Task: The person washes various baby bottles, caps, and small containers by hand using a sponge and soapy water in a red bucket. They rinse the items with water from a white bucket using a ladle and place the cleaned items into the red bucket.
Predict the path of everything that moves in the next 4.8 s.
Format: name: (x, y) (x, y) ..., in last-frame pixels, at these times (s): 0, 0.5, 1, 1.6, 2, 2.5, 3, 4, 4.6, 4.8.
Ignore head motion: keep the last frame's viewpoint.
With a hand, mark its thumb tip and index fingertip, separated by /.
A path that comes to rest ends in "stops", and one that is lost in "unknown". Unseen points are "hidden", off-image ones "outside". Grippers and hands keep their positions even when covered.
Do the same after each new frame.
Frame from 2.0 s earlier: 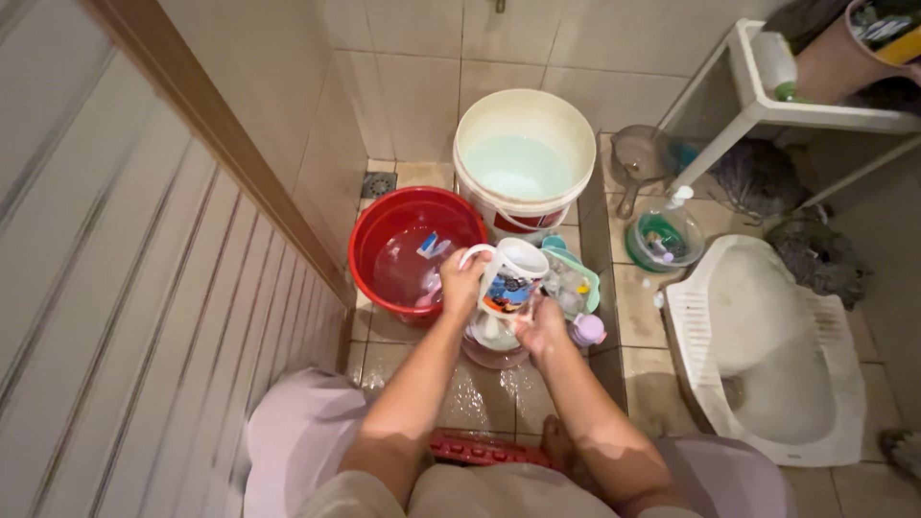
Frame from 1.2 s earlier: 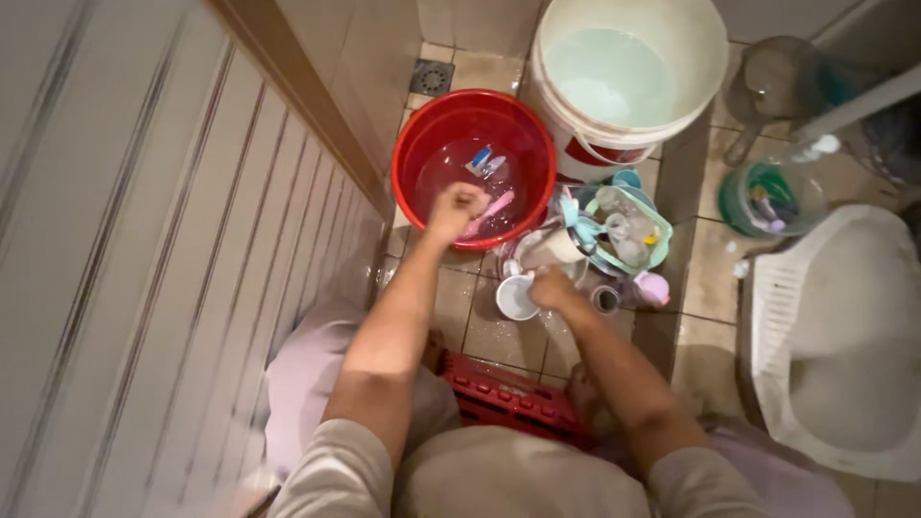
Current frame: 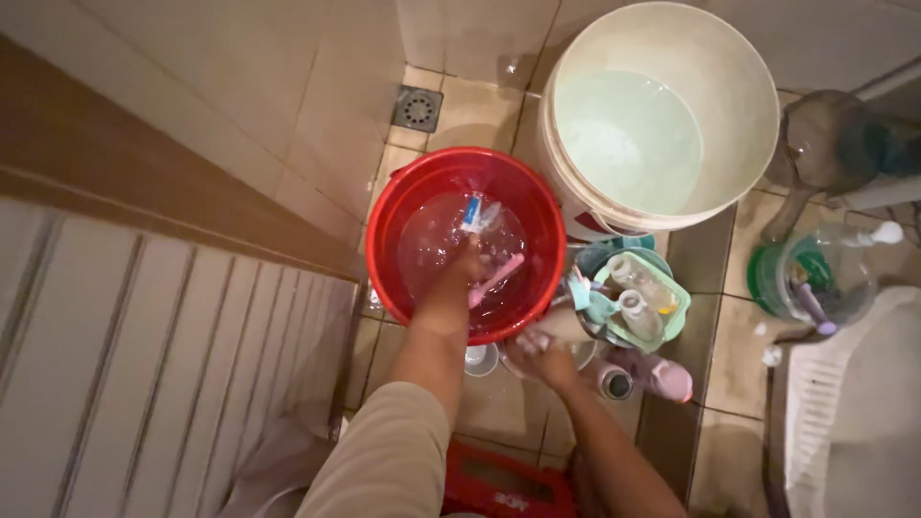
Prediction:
orange sponge: hidden hidden (622, 275) (578, 344) (588, 324) (619, 344) (648, 334) (616, 385) (645, 348) (655, 349)
pink Hello Kitty cup: (483, 262) (497, 262) (547, 291) (578, 348) (593, 361) (589, 342) (581, 355) (563, 292) (604, 342) (628, 334)
left hand: (501, 263)/(493, 246) (508, 240)/(500, 244) (543, 332)/(548, 266) (556, 382)/(596, 319) (572, 398)/(614, 330) (601, 384)/(594, 327) (596, 407)/(589, 323) (550, 311)/(566, 298) (587, 332)/(598, 310) (564, 307)/(577, 285)
right hand: (519, 339)/(525, 333) (542, 324)/(547, 329) (620, 315)/(615, 279) (573, 348)/(566, 328) (564, 307)/(555, 300) (612, 333)/(609, 308) (645, 322)/(639, 303) (608, 370)/(616, 343) (621, 354)/(627, 328) (640, 334)/(645, 325)

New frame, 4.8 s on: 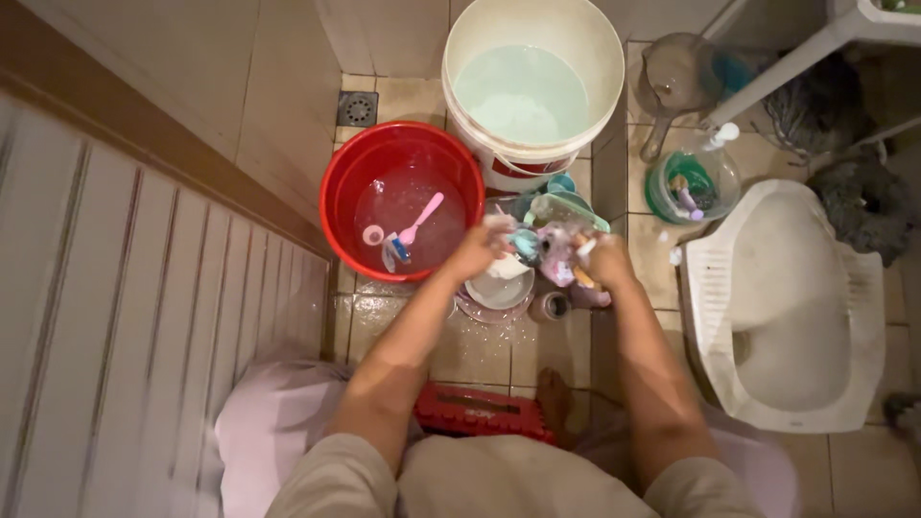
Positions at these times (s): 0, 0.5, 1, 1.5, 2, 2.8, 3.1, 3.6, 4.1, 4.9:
orange sponge: (583, 260) (590, 230) (597, 205) (687, 153) (692, 137) (536, 231) (574, 215) (556, 221) (546, 236) (622, 191)
pink Hello Kitty cup: (558, 253) (619, 229) (602, 229) stops
pink plastic spoon: (422, 217) (428, 207) (432, 185) (522, 208) (547, 214) (495, 289) (517, 243) (527, 259) (526, 232) (576, 210)
left hand: (501, 240)/(508, 220) (415, 223)/(405, 218) (440, 217)/(432, 213) (510, 211)/(508, 206) (561, 190)/(560, 187) (521, 254)/(523, 257) (508, 278)/(520, 277) (524, 268)/(532, 268) (516, 255)/(515, 256) (430, 199)/(433, 191)
right hand: (567, 250)/(572, 243) (589, 225)/(591, 223) (608, 182)/(605, 179) (718, 120)/(731, 132) (729, 107)/(721, 113) (519, 218)/(526, 220) (563, 201)/(552, 212) (546, 212)/(547, 208) (529, 235)/(535, 234) (620, 196)/(622, 195)

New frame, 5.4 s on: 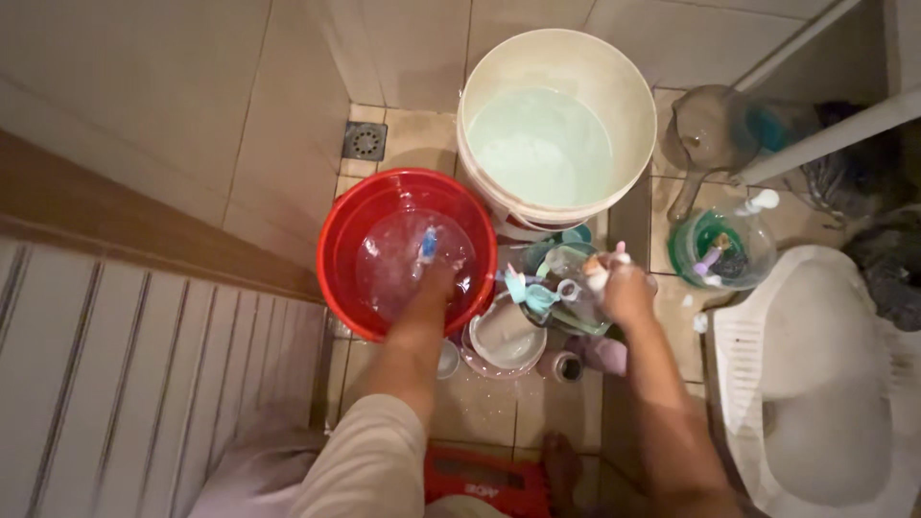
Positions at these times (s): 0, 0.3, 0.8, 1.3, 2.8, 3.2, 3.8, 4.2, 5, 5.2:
orange sponge: (599, 270) (650, 270) (734, 204) (737, 191) (533, 296) (531, 314) (526, 324) (516, 322) (558, 314) (531, 342)
pink bottle ring: (457, 273) (460, 253) (583, 263) (611, 252) (513, 279) (508, 307) (503, 314) (507, 326) hidden hidden
left hand: (459, 268)/(458, 271) (453, 238)/(469, 251) (568, 239)/(572, 249) (595, 261)/(594, 231) (505, 231)/(516, 264) (517, 261)/(512, 285) (504, 263)/(511, 289) (511, 282)/(506, 296) (517, 327)/(522, 303) (472, 294)/(481, 280)
right hand: (601, 281)/(600, 263) (646, 235)/(641, 238) (789, 174)/(756, 182) (776, 167)/(756, 179) (530, 301)/(522, 289) (532, 318)/(520, 306) (523, 353)/(514, 339) (512, 333)/(508, 324) (541, 326)/(545, 320) (529, 351)/(532, 338)

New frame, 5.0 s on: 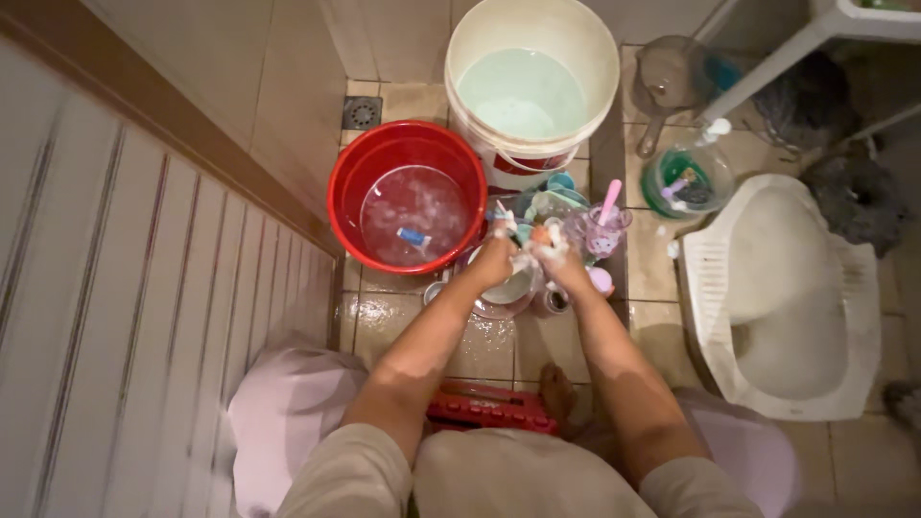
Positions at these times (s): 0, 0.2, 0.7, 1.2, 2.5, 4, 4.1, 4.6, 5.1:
orange sponge: (545, 237) (523, 268) (528, 264) (521, 212) (435, 237) (463, 144) (468, 151) (485, 158) (494, 161)
blue and white wrapper: (413, 237) (413, 237) (422, 236) (409, 180) (303, 76) stops
red bucket: (407, 196) (407, 196) (407, 196) (407, 196) (408, 198) (401, 187) (401, 189) (400, 174) (405, 176)
left hand: (511, 258)/(514, 235) (469, 232)/(476, 219) (424, 240)/(422, 233) (420, 190)/(420, 176) (342, 194)/(340, 187) (356, 202)/(342, 225) (354, 197)/(339, 219) (349, 176)/(328, 192) (349, 170)/(328, 178)
right hand: (531, 248)/(534, 245) (522, 276)/(524, 265) (531, 274)/(531, 264) (512, 219)/(515, 214) (435, 251)/(423, 243) (456, 140)/(458, 140) (465, 153)/(455, 142) (476, 165)/(470, 152) (482, 167)/(477, 165)

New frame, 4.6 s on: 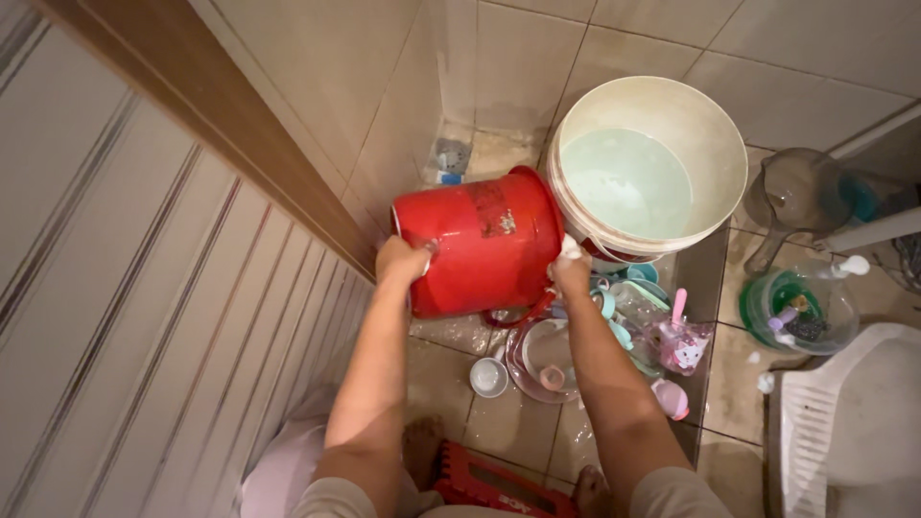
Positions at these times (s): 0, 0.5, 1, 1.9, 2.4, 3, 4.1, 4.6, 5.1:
orange sponge: (568, 250) (577, 254) (555, 249) (584, 273) (514, 301) (609, 274) (573, 294) stops
red bucket: (478, 245) (482, 248) (474, 233) (481, 281) (487, 261) (464, 199) (464, 186) stops
bunch of metal spoons: hidden hidden hidden hidden hidden (535, 301) (542, 285) (522, 291) (517, 283)
left hand: (433, 243)/(408, 252) (437, 240)/(414, 241) (430, 223)/(392, 224) (423, 251)/(406, 281) (429, 233)/(416, 256) (430, 254)/(398, 250) (530, 268)/(533, 259) (517, 293)/(518, 283) (509, 287)/(504, 283)
right hand: (558, 255)/(554, 240) (563, 258)/(558, 254) (547, 257)/(539, 239) (575, 279)/(569, 281) (501, 300)/(493, 294) (596, 287)/(595, 263) (567, 304)/(566, 300) stops

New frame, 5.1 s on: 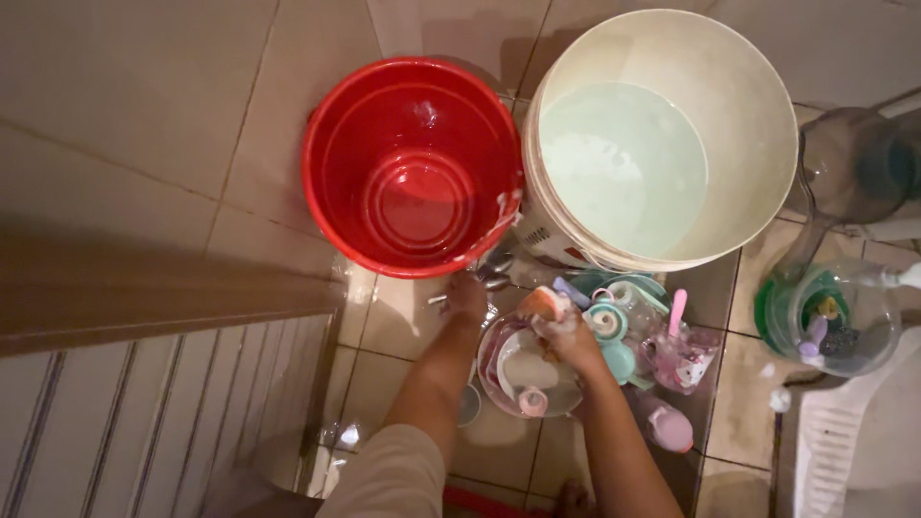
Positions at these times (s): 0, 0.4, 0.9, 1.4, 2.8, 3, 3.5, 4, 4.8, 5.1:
orange sponge: (544, 304) (535, 300) (527, 320) (560, 343) (606, 384) (632, 367) (654, 339) (665, 347) (786, 336) (639, 375)
bunch of metal spoons: (485, 276) (481, 280) (504, 336) (535, 387) (551, 378) (549, 364) (579, 366) (618, 390) (582, 364) (570, 359)
left hand: (476, 280)/(471, 274) (465, 309)/(463, 287) (503, 362)/(506, 350) (530, 406)/(522, 402) (531, 389)/(528, 381) (519, 366)/(511, 368) (552, 382)/(540, 382) (645, 368)/(626, 405) (602, 311)/(609, 325) (567, 306)/(575, 309)
right hand: (535, 321)/(535, 310) (531, 310)/(535, 296) (521, 327)/(521, 300) (557, 348)/(566, 328) (605, 384)/(600, 361) (621, 369)/(607, 353) (654, 326)/(649, 325) (641, 347)/(644, 333) (811, 314)/(825, 305) (654, 333)/(657, 321)

